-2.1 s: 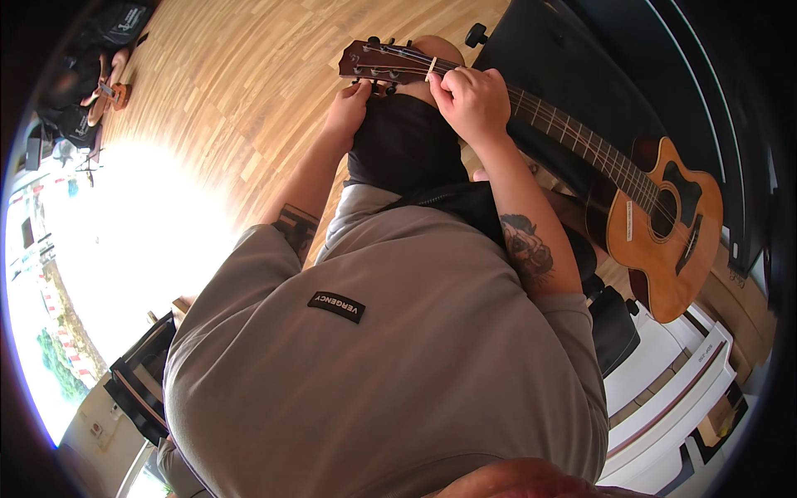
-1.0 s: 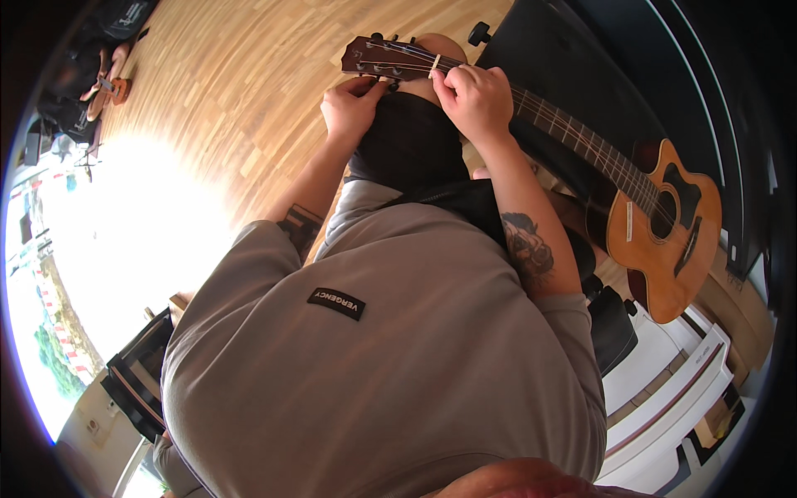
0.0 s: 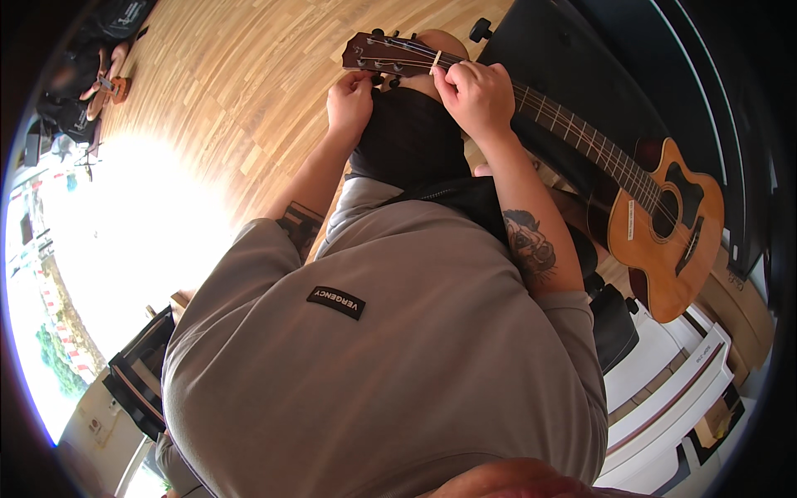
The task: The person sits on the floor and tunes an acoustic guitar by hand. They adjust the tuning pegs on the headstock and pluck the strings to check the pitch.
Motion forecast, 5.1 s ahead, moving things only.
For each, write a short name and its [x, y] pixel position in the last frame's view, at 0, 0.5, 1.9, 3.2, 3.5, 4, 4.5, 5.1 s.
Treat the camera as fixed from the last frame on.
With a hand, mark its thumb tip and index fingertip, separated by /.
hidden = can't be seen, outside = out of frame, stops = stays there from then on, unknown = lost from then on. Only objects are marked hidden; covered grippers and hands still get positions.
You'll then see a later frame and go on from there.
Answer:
left hand: [365, 79]/[370, 74] [369, 77]/[380, 81] [371, 78]/[368, 82] [375, 77]/[368, 80] [379, 79]/[370, 79] stops

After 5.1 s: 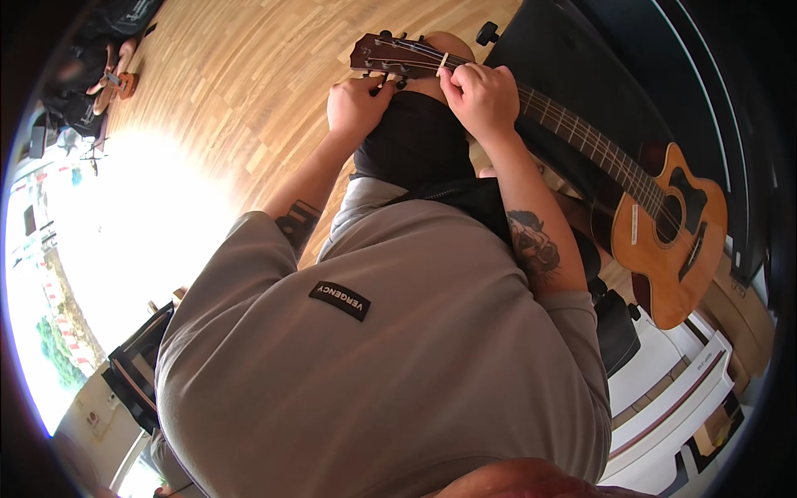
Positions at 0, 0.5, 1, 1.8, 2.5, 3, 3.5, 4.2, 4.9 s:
right hand: [441, 70]/[461, 90] [441, 70]/[462, 89] [439, 70]/[460, 89] [439, 70]/[461, 89] [440, 70]/[461, 89] [439, 71]/[460, 89] [439, 71]/[461, 89] [440, 70]/[462, 89] [456, 77]/[476, 99]

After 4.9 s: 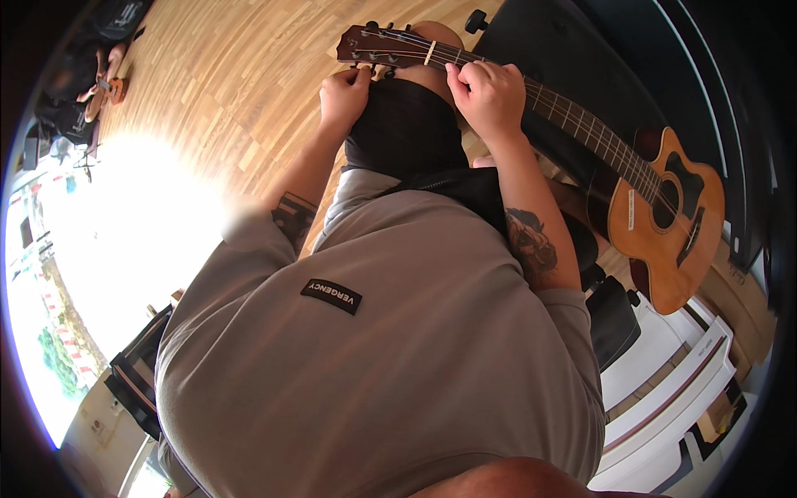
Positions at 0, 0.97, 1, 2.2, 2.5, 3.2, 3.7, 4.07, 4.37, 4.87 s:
left hand: [367, 68]/[364, 76] [378, 72]/[367, 68] [375, 72]/[366, 69] [370, 68]/[367, 72] [377, 69]/[367, 68] [362, 69]/[359, 76] [367, 68]/[361, 72] [383, 71]/[371, 67] [368, 66]/[372, 76] [382, 73]/[370, 66]

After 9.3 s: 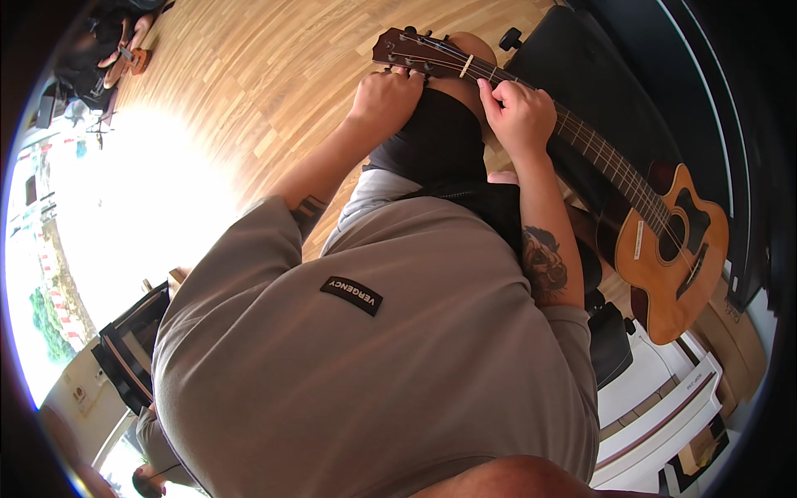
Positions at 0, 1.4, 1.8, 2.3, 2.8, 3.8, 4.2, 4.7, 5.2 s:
left hand: [410, 88]/[408, 81] [393, 75]/[391, 72] [407, 80]/[399, 72] [411, 85]/[410, 81] [407, 80]/[401, 72] [401, 86]/[397, 80] [399, 74]/[394, 71] [399, 73]/[395, 76] [398, 73]/[391, 82]

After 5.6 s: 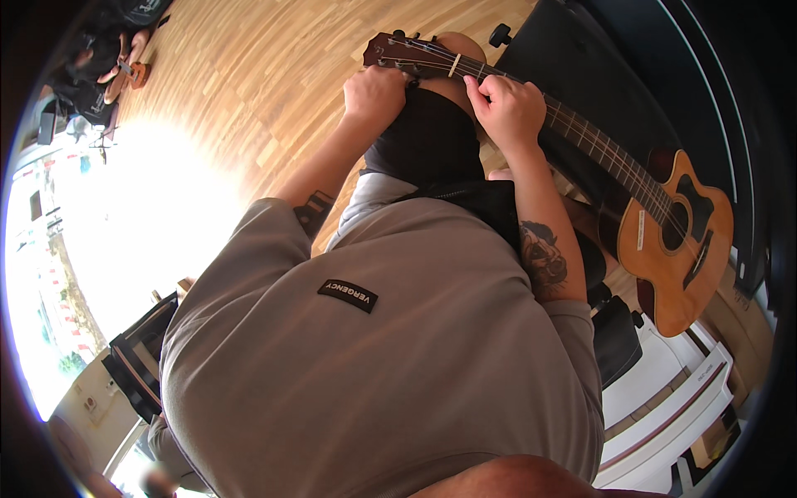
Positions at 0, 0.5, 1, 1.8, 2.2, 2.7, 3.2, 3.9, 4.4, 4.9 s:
left hand: [401, 85]/[388, 87] [395, 78]/[391, 80] [396, 78]/[390, 86] [393, 73]/[392, 80] [405, 81]/[398, 83] [415, 87]/[399, 89] [405, 82]/[394, 92] [380, 76]/[393, 76] [399, 72]/[402, 64] [385, 64]/[399, 67]

